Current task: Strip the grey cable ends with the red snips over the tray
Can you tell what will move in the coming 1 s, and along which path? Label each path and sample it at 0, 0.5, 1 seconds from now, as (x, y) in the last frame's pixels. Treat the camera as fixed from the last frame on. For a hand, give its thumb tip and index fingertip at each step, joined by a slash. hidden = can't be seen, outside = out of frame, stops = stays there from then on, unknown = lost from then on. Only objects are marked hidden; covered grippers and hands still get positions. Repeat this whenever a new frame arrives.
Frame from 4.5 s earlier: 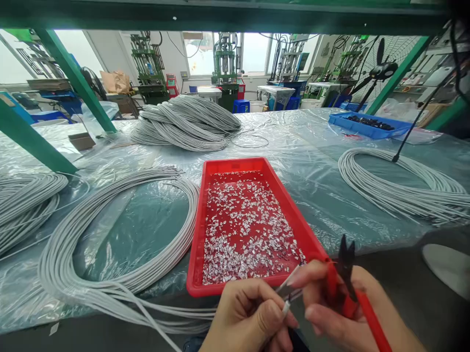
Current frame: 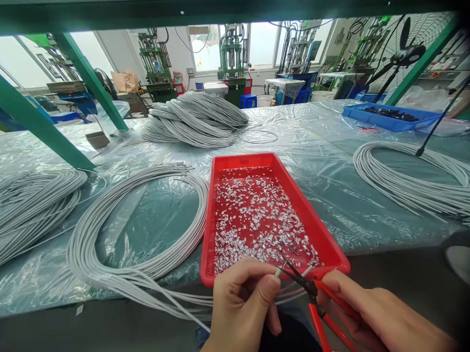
red-handled snips: (320, 301) (311, 287) (302, 273)
bunch of grey cables: (276, 279) (241, 285) (264, 284)
left hand: (285, 271)/(280, 277) (246, 273)/(260, 285) (271, 286)/(268, 288)

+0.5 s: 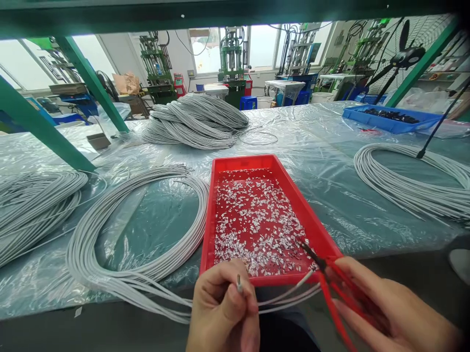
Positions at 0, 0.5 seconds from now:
red-handled snips: (312, 292) (303, 277)
bunch of grey cables: (241, 289) (264, 289)
left hand: (246, 277)/(260, 290) (272, 292)/(268, 293)

